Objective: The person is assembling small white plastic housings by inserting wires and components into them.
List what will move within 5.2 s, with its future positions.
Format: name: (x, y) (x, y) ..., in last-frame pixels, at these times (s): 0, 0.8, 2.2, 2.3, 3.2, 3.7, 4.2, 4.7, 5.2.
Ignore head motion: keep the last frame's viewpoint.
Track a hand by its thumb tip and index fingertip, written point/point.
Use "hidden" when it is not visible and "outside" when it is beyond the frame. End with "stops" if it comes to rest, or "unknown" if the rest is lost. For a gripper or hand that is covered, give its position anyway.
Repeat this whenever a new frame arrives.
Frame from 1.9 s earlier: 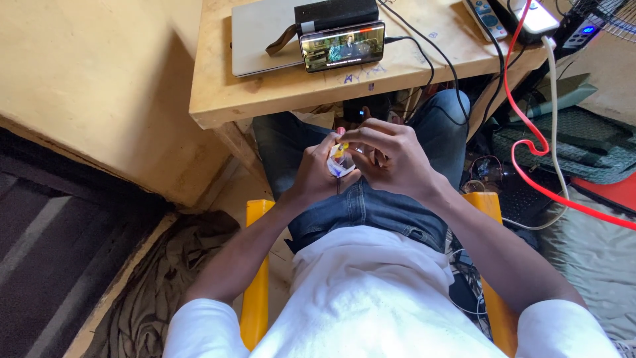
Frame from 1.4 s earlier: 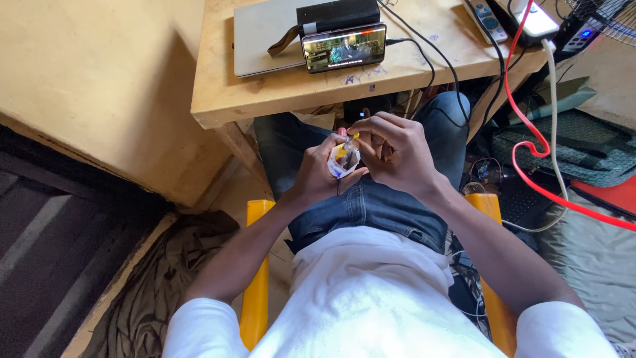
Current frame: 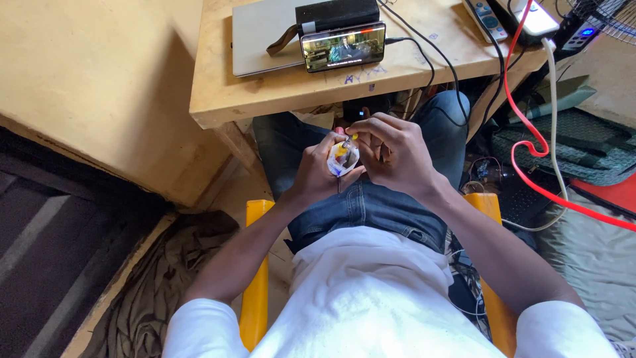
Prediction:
small clear screwdriver with yellow cap: (350, 142) (344, 149) (342, 150) (342, 150) (343, 145) (340, 151) (345, 148) (343, 152) (346, 146)
left hand: (363, 167)/(349, 146) (351, 162)/(342, 138) (351, 164)/(343, 141) (351, 166)/(344, 141) (364, 168)/(348, 145) (358, 166)/(346, 143) (359, 165)/(345, 143) (362, 168)/(349, 147) (364, 170)/(349, 147)
right hand: (355, 139)/(344, 131) (349, 147)/(336, 143) (342, 153)/(332, 140) (342, 152)/(334, 140) (351, 138)/(340, 136) (343, 150)/(336, 145) (345, 146)/(335, 137) (344, 149)/(333, 144) (352, 134)/(343, 132)

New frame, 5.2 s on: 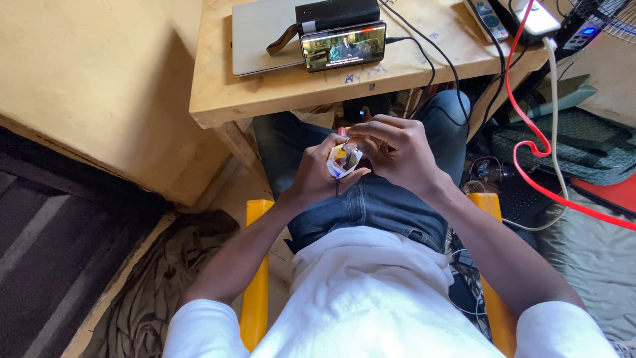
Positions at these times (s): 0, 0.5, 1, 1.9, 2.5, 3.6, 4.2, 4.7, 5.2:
right hand: (353, 134)/(343, 131) (352, 140)/(348, 132) (345, 148)/(341, 140) (341, 155)/(331, 148) (353, 141)/(349, 136) (350, 138)/(342, 136) (343, 149)/(324, 147) (339, 157)/(337, 134) (348, 147)/(340, 138)

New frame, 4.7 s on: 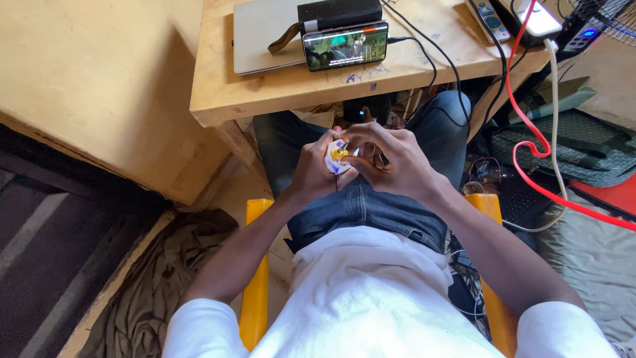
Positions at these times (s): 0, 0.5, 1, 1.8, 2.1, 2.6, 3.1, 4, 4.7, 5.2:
left hand: (356, 167)/(347, 148) (365, 169)/(350, 148) (365, 169)/(351, 148) (363, 176)/(350, 152) (367, 176)/(353, 153) (366, 177)/(355, 157) (367, 174)/(355, 154) (367, 173)/(355, 150) (368, 172)/(356, 149) (355, 164)/(349, 146)
right hand: (341, 156)/(340, 133) (349, 146)/(342, 137) (353, 146)/(350, 136) (348, 153)/(336, 152) (348, 153)/(342, 156) (354, 153)/(353, 160) (352, 152)/(353, 159) (352, 147)/(353, 157) (354, 146)/(350, 153) (349, 152)/(348, 162)

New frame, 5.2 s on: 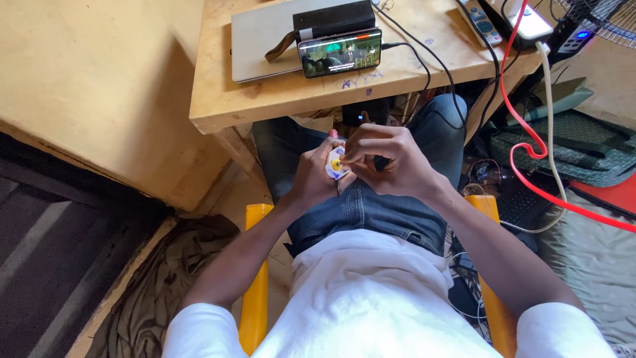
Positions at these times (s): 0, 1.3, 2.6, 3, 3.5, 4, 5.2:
white plastic housing: (336, 164) (334, 163) (332, 161) (334, 161) (333, 161) (335, 162) (328, 147)
small clear screwdriver with yellow cap: (341, 161) (340, 162) (341, 161) (341, 163) (339, 164) (325, 161) (316, 122)
red-handled screwdriver: (333, 134) (332, 133) (326, 126) (329, 126) (330, 138) (346, 143) (354, 145)
left hand: (352, 167)/(346, 149) (352, 167)/(346, 150) (356, 164)/(346, 146) (354, 162)/(344, 136) (346, 168)/(339, 128) (360, 187)/(347, 126) (348, 171)/(328, 131)
right hand: (344, 155)/(343, 165) (342, 159)/(340, 160) (343, 159)/(341, 163) (344, 162)/(337, 165) (345, 159)/(334, 164) (348, 165)/(343, 141) (348, 152)/(348, 146)

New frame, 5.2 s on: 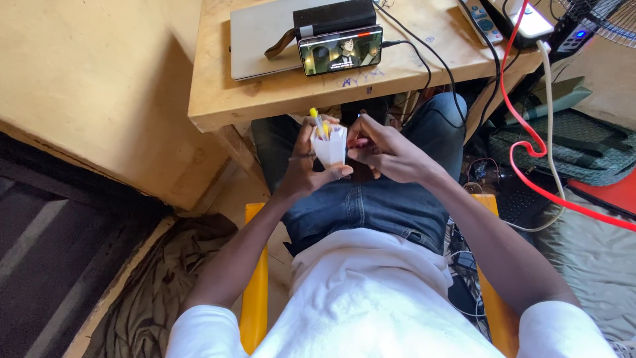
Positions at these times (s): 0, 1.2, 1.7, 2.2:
white plastic housing: (330, 146) (336, 150) (343, 147) (350, 138)
small clear screwdriver with yellow cap: (318, 121) (328, 143) (339, 141) (352, 115)
red-handled screwdriver: (356, 144) (362, 142) (366, 153) (375, 139)
left hand: (350, 170)/(329, 130) (348, 177)/(344, 125) (347, 168)/(330, 105) (305, 142)/(324, 103)
right hand: (349, 151)/(350, 145) (356, 150)/(351, 141) (342, 172)/(334, 125) (347, 156)/(348, 115)

